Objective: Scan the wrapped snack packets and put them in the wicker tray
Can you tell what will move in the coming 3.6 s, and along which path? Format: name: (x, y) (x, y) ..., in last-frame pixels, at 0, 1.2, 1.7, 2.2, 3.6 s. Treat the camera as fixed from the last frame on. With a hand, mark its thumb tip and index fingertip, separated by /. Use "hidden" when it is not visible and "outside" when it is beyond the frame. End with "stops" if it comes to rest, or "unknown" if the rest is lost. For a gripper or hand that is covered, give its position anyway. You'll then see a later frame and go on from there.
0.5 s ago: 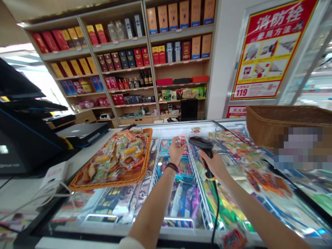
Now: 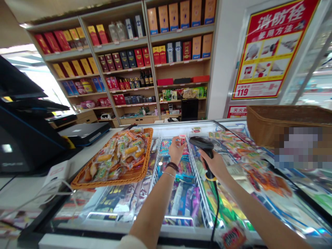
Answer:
black and yellow barcode scanner: (205, 151) (205, 151) (195, 140) (178, 136) (212, 149)
small red and clear snack packet: hidden (180, 142) (161, 134) (142, 126) hidden
small red and clear snack packet: (196, 130) (196, 130) (196, 130) (196, 130) (187, 138)
right hand: (198, 149)/(203, 159) (198, 151)/(204, 160) (187, 137)/(192, 145) (171, 133)/(176, 140) (205, 145)/(209, 153)

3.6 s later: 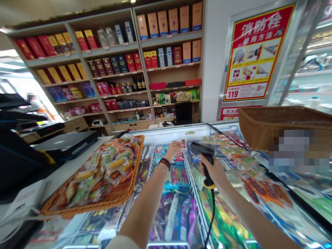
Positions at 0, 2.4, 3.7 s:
black and yellow barcode scanner: (206, 158) hidden (197, 160)
small yellow-green snack packet: (190, 133) (191, 132) (174, 148)
left hand: (185, 146)/(182, 146) (189, 133)/(190, 130) (176, 146)/(176, 147)

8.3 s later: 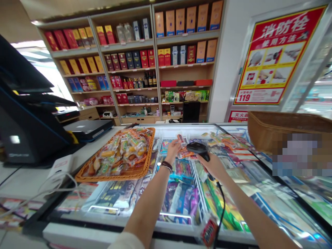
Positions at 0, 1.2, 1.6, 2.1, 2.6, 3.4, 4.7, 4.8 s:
black and yellow barcode scanner: (200, 153) (175, 142) (210, 143) (212, 154) (209, 155) (201, 154) (173, 142) (180, 142)
orange wrapped snack packet: (182, 143) (120, 142) hidden hidden hidden hidden hidden hidden
orange wrapped snack packet: hidden hidden (189, 152) (187, 148) (183, 144) (179, 139) (130, 141) (142, 139)
left hand: (183, 140)/(181, 141) (131, 141)/(130, 136) (189, 144)/(189, 140) (183, 157)/(185, 152) (187, 145)/(186, 144) (181, 139)/(178, 137) (137, 146)/(137, 139) (146, 142)/(147, 137)
right hand: (197, 155)/(202, 162) (168, 143)/(175, 149) (202, 139)/(207, 146) (206, 151)/(210, 158) (202, 152)/(208, 161) (198, 157)/(201, 164) (168, 144)/(174, 150) (174, 143)/(180, 149)

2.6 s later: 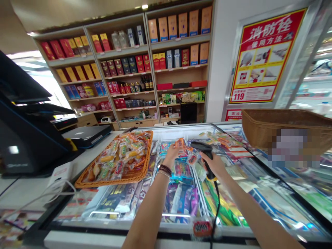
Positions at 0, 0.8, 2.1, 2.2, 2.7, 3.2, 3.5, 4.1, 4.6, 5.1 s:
black and yellow barcode scanner: (205, 154) (198, 154) (170, 144) (176, 143) (209, 152) (206, 153) (205, 154) (206, 154) (200, 145) (166, 142)
orange wrapped snack packet: (180, 145) (176, 141) (129, 145) (140, 142) hidden hidden hidden hidden hidden hidden
red and white snack packet: (192, 159) hidden hidden hidden (193, 156) (184, 146) (183, 146) (183, 146) (175, 143) (125, 156)
left hand: (184, 145)/(183, 145) (178, 140)/(175, 138) (135, 149)/(135, 143) (144, 145)/(145, 140) (198, 162)/(192, 159) (192, 150)/(187, 147) (190, 150)/(185, 146) (189, 151)/(185, 146) (180, 145)/(176, 139) (135, 152)/(133, 144)
right hand: (199, 152)/(204, 160) (194, 157)/(198, 163) (165, 146)/(171, 151) (171, 144)/(177, 150) (203, 148)/(208, 155) (199, 151)/(204, 159) (199, 152)/(204, 160) (200, 153)/(205, 162) (192, 144)/(199, 152) (158, 145)/(166, 149)

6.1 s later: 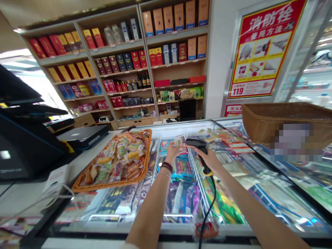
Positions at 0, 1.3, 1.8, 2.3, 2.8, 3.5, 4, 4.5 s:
black and yellow barcode scanner: (200, 151) (193, 148) (162, 142) (201, 144) (208, 148) (199, 153) (198, 154) (197, 149)
green and clear snack packet: hidden (171, 141) (127, 146) hidden hidden hidden hidden hidden
orange-red wrapped snack packet: hidden hidden hidden (180, 145) (191, 145) (177, 144) (179, 146) (162, 143)
right hand: (193, 148)/(199, 155) (187, 149)/(195, 156) (155, 146)/(165, 150) (193, 142)/(198, 148) (201, 145)/(205, 150) (194, 153)/(200, 160) (195, 158)/(201, 162) (192, 152)/(199, 158)

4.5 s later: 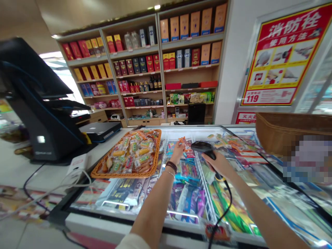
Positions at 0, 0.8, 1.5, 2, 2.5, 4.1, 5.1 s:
black and yellow barcode scanner: (206, 151) (185, 143) (226, 149) (221, 151) (217, 154) (186, 137) (248, 147)
orange-red wrapped snack packet: (172, 143) (142, 133) hidden hidden hidden hidden hidden
small red and clear snack packet: hidden hidden (209, 178) (208, 178) hidden (162, 130) hidden
right hand: (201, 154)/(207, 161) (177, 143)/(184, 149) (221, 145)/(221, 149) (215, 146)/(215, 150) (210, 150)/(213, 155) (178, 136)/(185, 143) (241, 141)/(245, 148)

